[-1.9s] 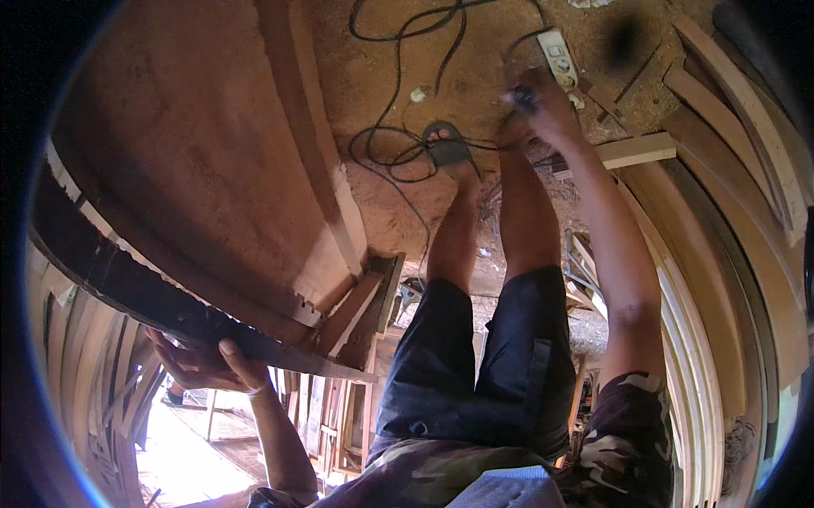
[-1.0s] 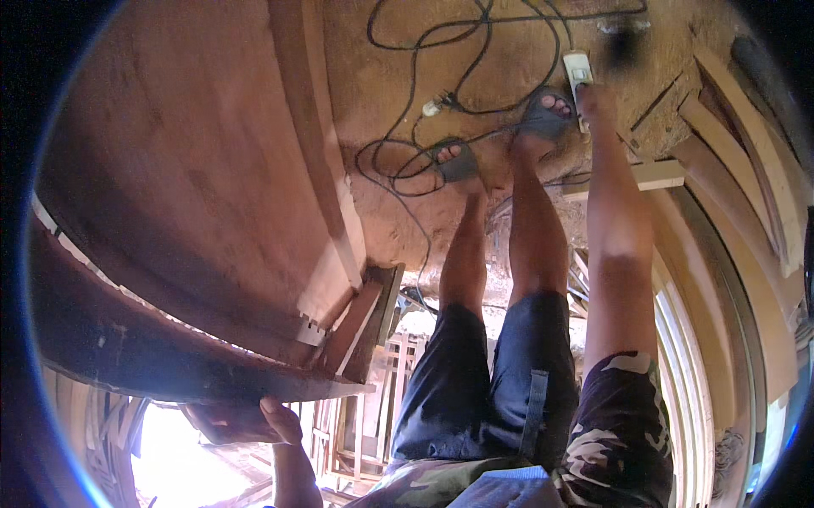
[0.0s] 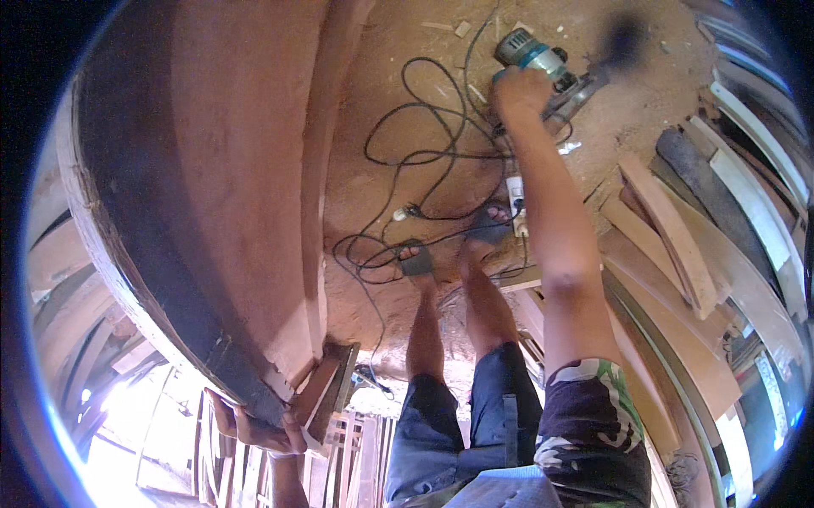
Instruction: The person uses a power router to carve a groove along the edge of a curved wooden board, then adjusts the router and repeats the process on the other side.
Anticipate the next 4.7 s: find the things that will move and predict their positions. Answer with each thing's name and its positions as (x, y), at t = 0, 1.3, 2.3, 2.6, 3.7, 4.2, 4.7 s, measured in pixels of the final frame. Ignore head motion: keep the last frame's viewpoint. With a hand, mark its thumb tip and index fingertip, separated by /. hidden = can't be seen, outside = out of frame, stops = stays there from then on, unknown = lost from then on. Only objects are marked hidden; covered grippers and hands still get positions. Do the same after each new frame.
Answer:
teal power router with wooden fence: (544, 74) (368, 399) (230, 274) (235, 328) (251, 371) (245, 364) (253, 386)
black router power cord: (432, 133) (432, 133) (432, 133) (432, 133) (328, 442) outside (157, 480)
left hand: (282, 414)/(226, 405) outside/(284, 501) (368, 471)/(361, 457) outside/(272, 501) (282, 481)/(248, 476) (269, 479)/(234, 470) (230, 501)/(244, 471)
right hand: (506, 82)/(520, 77) outside (312, 420)/(292, 404) (334, 400)/(314, 387) (338, 451)/(324, 435) outside (134, 495)/(125, 477)

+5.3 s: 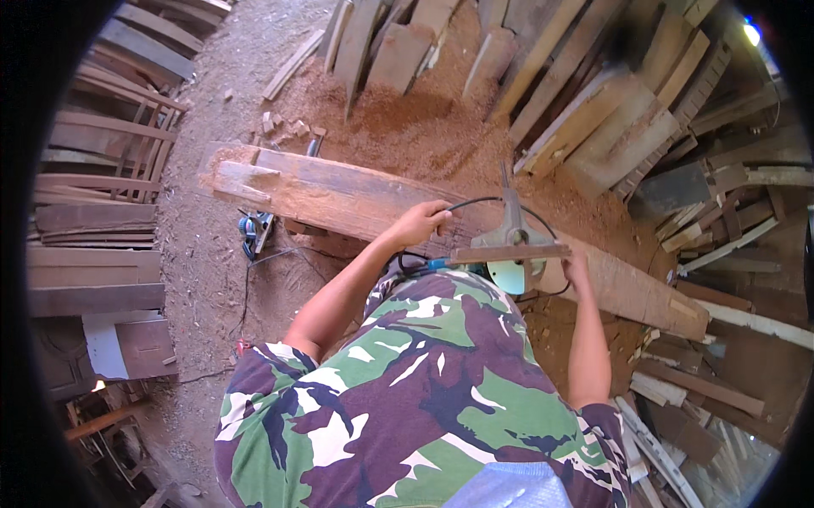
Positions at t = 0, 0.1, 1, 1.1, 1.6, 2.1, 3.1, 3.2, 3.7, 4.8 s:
teal power router with wooden fence: (506, 260) (501, 261) (505, 253) (503, 249) (492, 256) (503, 257) (497, 249) (502, 251) (504, 251) (510, 242)
black router power cord: (481, 199) (474, 211) (508, 307) (507, 312) (516, 251) (543, 235) (526, 171) (526, 175) (520, 180) (523, 306)
left hand: (451, 215)/(456, 216) (448, 217)/(452, 210) (494, 234)/(488, 212) (492, 229)/(486, 208) (475, 212)/(480, 208) (481, 228)/(474, 215) (465, 197)/(486, 176) (472, 191)/(477, 160) (478, 203)/(496, 175) (497, 208)/(475, 189)
right hand: (554, 244)/(553, 249) (543, 282)/(544, 281) (521, 362)/(530, 362) (507, 333)/(518, 331) (464, 208)/(480, 195) (589, 292)/(597, 297) (562, 176)/(560, 190) (571, 182)/(563, 191) (553, 187)/(554, 200) (519, 366)/(519, 368)

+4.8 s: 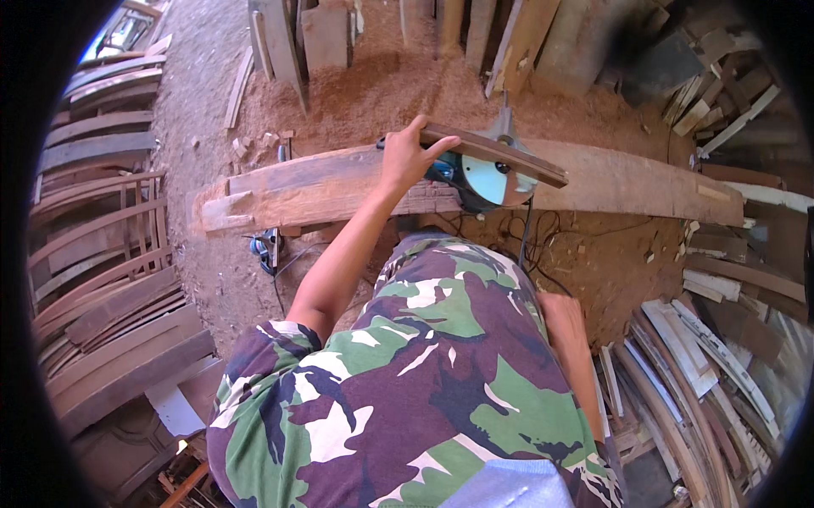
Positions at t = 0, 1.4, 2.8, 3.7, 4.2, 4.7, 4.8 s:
teal power router with wooden fence: (486, 171) (489, 189) (485, 185) (497, 170) (495, 171) (490, 185) (491, 185)
black router power cord: (525, 235) (518, 231) (499, 138) (549, 236) (492, 237) (519, 198) (521, 202)
left hand: (456, 141)/(430, 130) (446, 173)/(444, 131) (458, 138)/(453, 114) (471, 128)/(444, 115) (479, 131)/(450, 123) (448, 143)/(456, 130) (455, 154)/(460, 133)
right hand: (538, 302)/(540, 304) (542, 283)/(549, 288) (544, 198)/(534, 212) (568, 282)/(572, 289) (489, 271)/(498, 265) (462, 135)/(486, 123) (460, 136)/(483, 124)

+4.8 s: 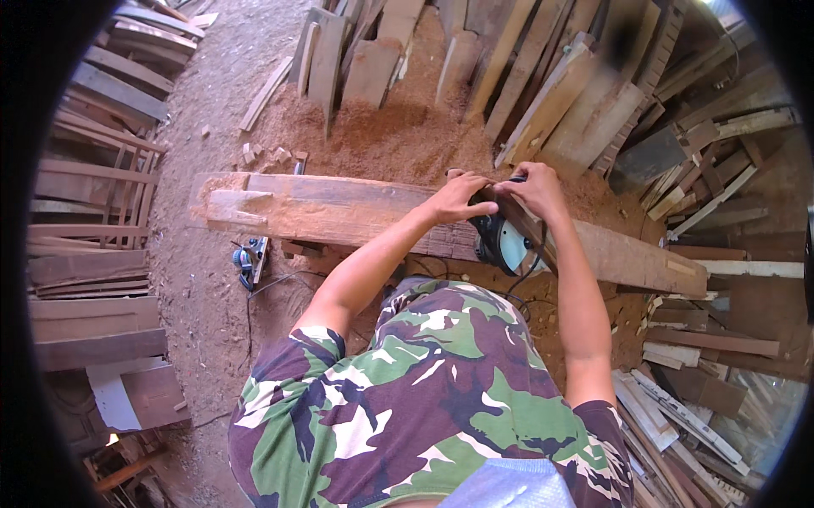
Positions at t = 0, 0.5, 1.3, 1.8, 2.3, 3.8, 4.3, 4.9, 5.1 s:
black router power cord: (537, 251) (532, 229) (527, 191) (525, 212) (514, 213) (538, 230) (503, 198) (533, 170) (534, 201)
left hand: (487, 204)/(491, 188) (483, 207)/(496, 185) (466, 205)/(495, 179) (497, 215)/(503, 185) (494, 213)/(499, 185) (494, 200)/(502, 186) (487, 210)/(509, 185) (478, 202)/(503, 162) (487, 203)/(516, 172)
right hand: (497, 189)/(514, 183) (566, 270)/(570, 273) (558, 187)/(562, 205) (567, 231)/(564, 249) (561, 218)/(565, 235) (502, 193)/(505, 167) (517, 213)/(525, 200) (580, 179)/(585, 184) (564, 212)/(569, 224)

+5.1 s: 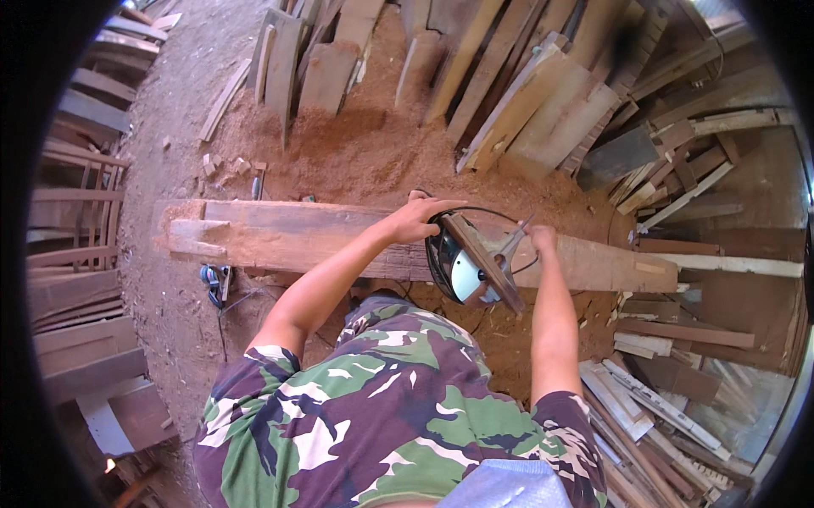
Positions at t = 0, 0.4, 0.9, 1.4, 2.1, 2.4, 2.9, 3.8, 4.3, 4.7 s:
teal power router with wooden fence: (471, 263) (465, 262) (482, 253) (482, 292) (477, 288) (480, 285) (476, 288) (490, 256) stops
black router power cord: (490, 212) (417, 263) (487, 309) (471, 294) (508, 221) (490, 241) (493, 227) (477, 263) (494, 261) (493, 253)
left hand: (437, 232)/(467, 197) (438, 234)/(443, 207) (479, 223)/(464, 196) (503, 247)/(509, 237) (496, 235)/(506, 227) (493, 242)/(490, 224) (476, 232)/(474, 219) (479, 205)/(459, 205) (482, 236)/(461, 223) (490, 250)/(475, 232)
right hand: (521, 223)/(527, 233) (497, 315)/(491, 319) (475, 342)/(483, 340) (481, 267)/(492, 258) (525, 217)/(541, 233) (491, 236)/(500, 258) (529, 238)/(534, 252) (495, 326)/(491, 310) (511, 285)/(516, 281) (499, 271)/(518, 255)

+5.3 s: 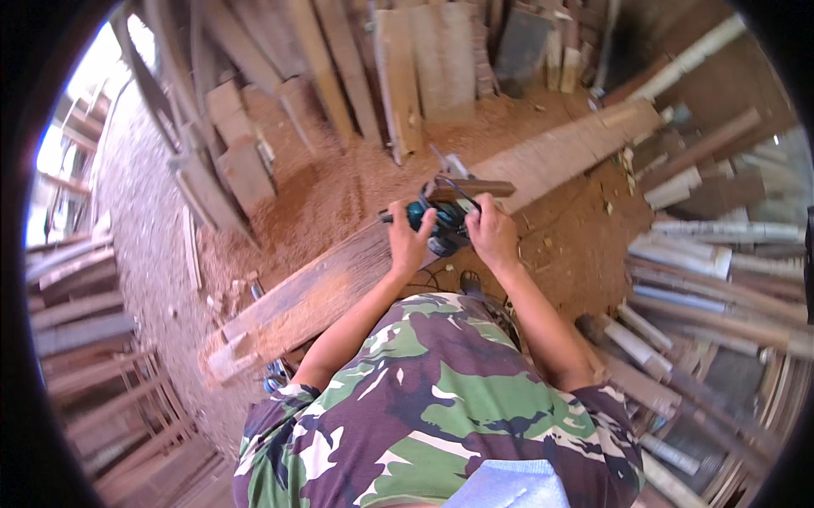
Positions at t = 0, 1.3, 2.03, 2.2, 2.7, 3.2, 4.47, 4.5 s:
teal power router with wooden fence: (448, 213) (453, 212) (467, 236) (460, 232) (454, 225) (457, 220) (428, 242) (429, 242)
black router power cord: (460, 197) (453, 233) (463, 247) (464, 226) (451, 203) (451, 215) (413, 279) (413, 279)
left hand: (432, 212)/(410, 211) (418, 224)/(400, 219) (449, 240)/(430, 221) (446, 236)/(429, 219) (436, 235)/(419, 217) (441, 252)/(447, 226) (400, 247)/(400, 232) (399, 246)/(398, 232)
right hand: (472, 214)/(477, 200) (497, 276)/(497, 276) (478, 249)/(498, 231) (465, 247)/(490, 224) (463, 221)/(473, 225) (451, 205)/(478, 209) (458, 267)/(463, 255) (458, 262)/(464, 251)

